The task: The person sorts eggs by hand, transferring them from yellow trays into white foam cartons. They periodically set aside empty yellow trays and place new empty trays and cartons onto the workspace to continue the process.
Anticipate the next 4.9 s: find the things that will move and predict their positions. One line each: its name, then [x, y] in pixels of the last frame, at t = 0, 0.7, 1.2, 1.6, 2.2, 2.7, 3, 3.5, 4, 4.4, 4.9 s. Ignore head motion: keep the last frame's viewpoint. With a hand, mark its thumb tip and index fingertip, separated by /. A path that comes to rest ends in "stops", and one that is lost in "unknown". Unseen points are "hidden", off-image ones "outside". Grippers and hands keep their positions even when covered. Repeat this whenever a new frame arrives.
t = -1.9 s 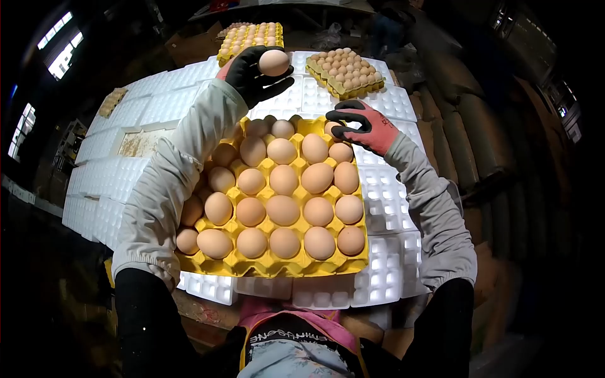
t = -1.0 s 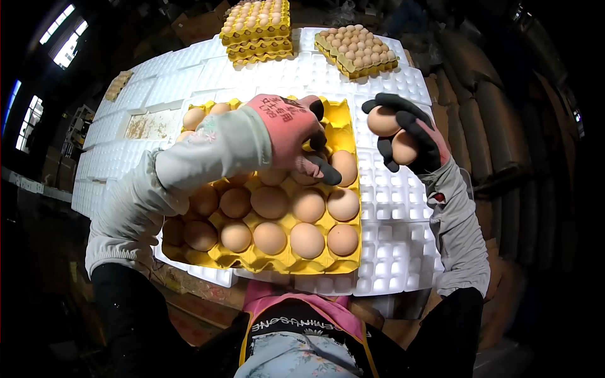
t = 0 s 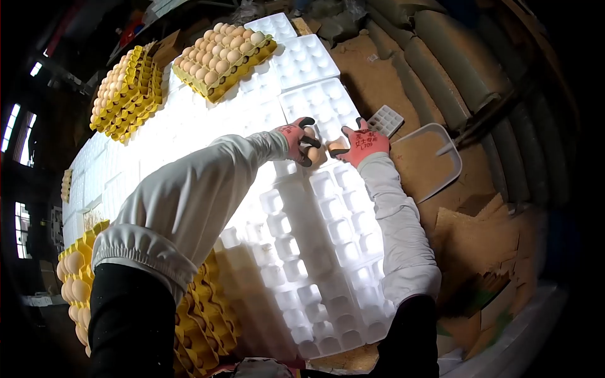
handful of brown eggs: [337, 147] [343, 139] [347, 134] stops
handful of brown eggs: hidden hidden [101, 360] hidden [38, 281] [41, 257] [111, 296] [329, 201] stops
handful of brown eggs: hidden hidden [111, 365] outside [49, 321] [39, 274] [319, 257] [357, 200] [367, 193] stops
handful of brown eggs: hidden hidden hidden hidden hidden hidden hidden hidden hidden [65, 270] [45, 270]
left hand: [303, 165]/[318, 146] [228, 45]/[244, 28] [123, 363]/[106, 328] [67, 355]/[57, 342] [39, 266]/[33, 247] [48, 260]/[51, 238] [104, 267]/[138, 222] [319, 211]/[328, 190] [390, 160]/[401, 126] [47, 247]/[43, 225] [49, 274]/[39, 254]
right hand: [338, 152]/[346, 127] [224, 163]/[215, 128] [129, 369]/[103, 343] outside/[115, 377] [37, 296]/[41, 265] [32, 244]/[45, 233] [356, 225]/[312, 224] [357, 190]/[359, 166] [418, 196]/[435, 182] [57, 280]/[49, 254] [35, 277]/[34, 261]

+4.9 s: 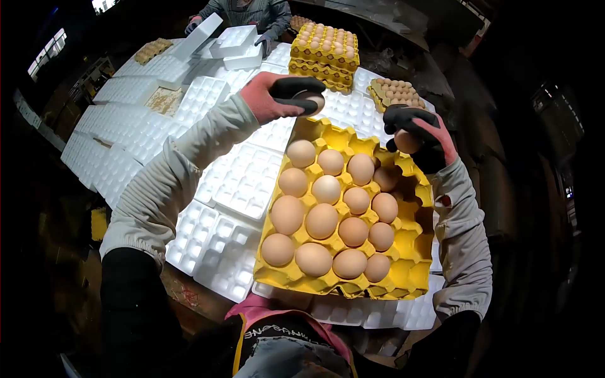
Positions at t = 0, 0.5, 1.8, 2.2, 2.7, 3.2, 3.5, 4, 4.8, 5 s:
handful of brown eggs: [310, 102] [295, 151] [438, 274] [420, 260] [432, 253] [421, 253] stops
handful of brown eggs: [407, 140] [391, 130] [441, 273] [436, 262] [437, 262] [431, 253] stops
brown egg: hidden hidden hidden hidden [440, 248] [451, 243] [428, 281] [412, 306] [413, 230] [343, 133]
left hand: [301, 109]/[315, 82] [298, 156]/[276, 144] [438, 292]/[446, 276] [423, 260]/[431, 252] [444, 247]/[444, 243] [450, 248]/[455, 236] [428, 286]/[432, 272] [411, 313]/[419, 295] [421, 263]/[442, 222] [343, 142]/[355, 124]
right hand: [401, 121]/[385, 106] [393, 110]/[372, 96] [442, 278]/[450, 268] [436, 272]/[445, 260] [435, 270]/[445, 257] [448, 303]/[459, 308] [428, 311]/[433, 313] [429, 266]/[431, 261] [452, 206]/[454, 191] [392, 183]/[391, 156]

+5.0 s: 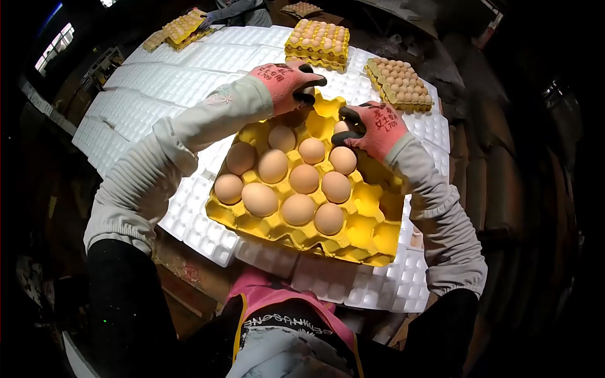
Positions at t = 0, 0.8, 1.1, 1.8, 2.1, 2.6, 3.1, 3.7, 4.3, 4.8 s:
handful of brown eggs: [282, 138] [272, 136] [280, 109] [443, 224] [423, 258] [412, 272] [409, 270] hidden hidden hidden
handful of brown eggs: [342, 130] [343, 131] [318, 157] [444, 236] [441, 245] [423, 259] stops
handful of brown eggs: hidden hidden hidden hidden hidden hidden hidden [331, 201] [297, 208] [269, 185]
left hand: [302, 98]/[313, 81] [283, 133]/[261, 124] [273, 108]/[268, 105] [444, 238]/[446, 211] [420, 273]/[432, 256] [413, 283]/[422, 270] [420, 282]/[426, 280] [324, 174]/[342, 134] [217, 94]/[233, 107] [199, 115]/[229, 94]
right hand: [355, 137]/[353, 111] [337, 137]/[321, 131] [310, 177]/[320, 158] [458, 236]/[455, 231] [439, 245]/[450, 238] [428, 261]/[440, 254] [401, 310]/[413, 308] [335, 234]/[334, 200] [309, 230]/[309, 183] [268, 223]/[272, 183]

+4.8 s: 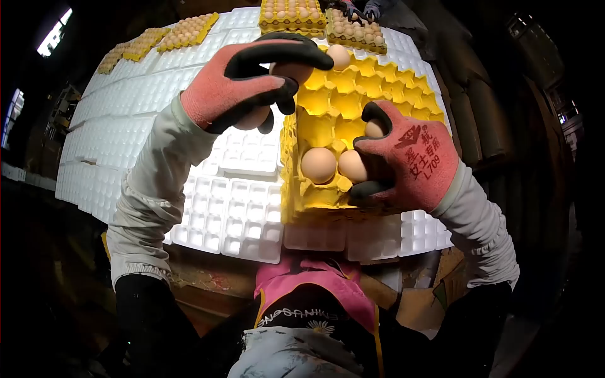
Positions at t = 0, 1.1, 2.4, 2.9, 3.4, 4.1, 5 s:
yellow egg tray: [364, 128] [364, 128] [364, 128] [364, 128] [364, 128] [364, 128] [143, 132]
brown egg: [337, 58] [337, 58] [337, 58] [337, 58] [337, 58] [337, 58] [112, 125]
handful of brown eggs: [274, 93] [442, 233] hidden hidden hidden hidden hidden
handful of brown eggs: [364, 151] [462, 231] hidden hidden hidden hidden hidden
left hand: [289, 79]/[313, 53] [442, 240]/[446, 230] [239, 158]/[243, 151] [286, 166]/[284, 158] [274, 149]/[276, 133] [200, 99]/[209, 102] [119, 165]/[121, 162]
right hand: [372, 191]/[368, 147] [462, 226]/[471, 218] [402, 163]/[404, 153] [424, 174]/[427, 169] [364, 110]/[368, 101] [348, 91]/[357, 84] [328, 52]/[318, 31]

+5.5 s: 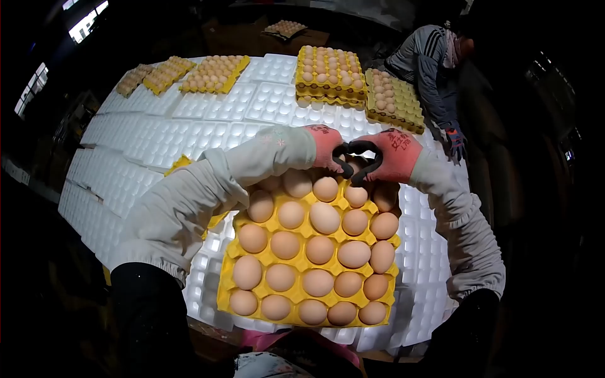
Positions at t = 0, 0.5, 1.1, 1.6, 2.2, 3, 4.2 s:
brown egg: [136, 194] [149, 204] [149, 204] [149, 204] [149, 204] [149, 204] hidden
handful of brown eggs: [331, 165] [265, 173] [248, 136] [450, 313] [414, 295] hidden hidden
handful of brown eggs: [357, 167] [299, 152] [463, 179] [464, 298] [433, 294] hidden hidden
left hand: [335, 166]/[337, 145] [262, 171]/[240, 177] [235, 146]/[249, 124] [449, 305]/[458, 278] [419, 298]/[424, 292] [446, 325]/[458, 314] [368, 190]/[377, 174]
right hand: [364, 169]/[358, 147] [305, 155]/[304, 133] [492, 192]/[475, 180] [464, 298]/[472, 296] [435, 294]/[447, 284] [472, 269]/[477, 253] [382, 274]/[399, 255]

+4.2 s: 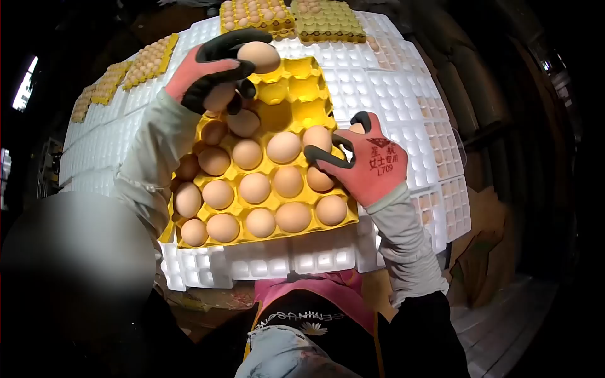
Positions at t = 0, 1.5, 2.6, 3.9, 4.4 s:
handful of brown eggs: [241, 76] [436, 231] [410, 231] hidden hidden
handful of brown eggs: [336, 140] [441, 225] [436, 197] [435, 194] hidden
brown egg: hidden hidden hidden [423, 228] [321, 174]
left hand: [251, 71]/[267, 60] [433, 244]/[441, 231] [414, 253]/[422, 248] [425, 230]/[429, 227] [354, 183]/[343, 131]
right hand: [324, 163]/[340, 140] [442, 233]/[448, 220] [433, 193]/[436, 185] [433, 204]/[440, 193] [426, 177]/[422, 160]

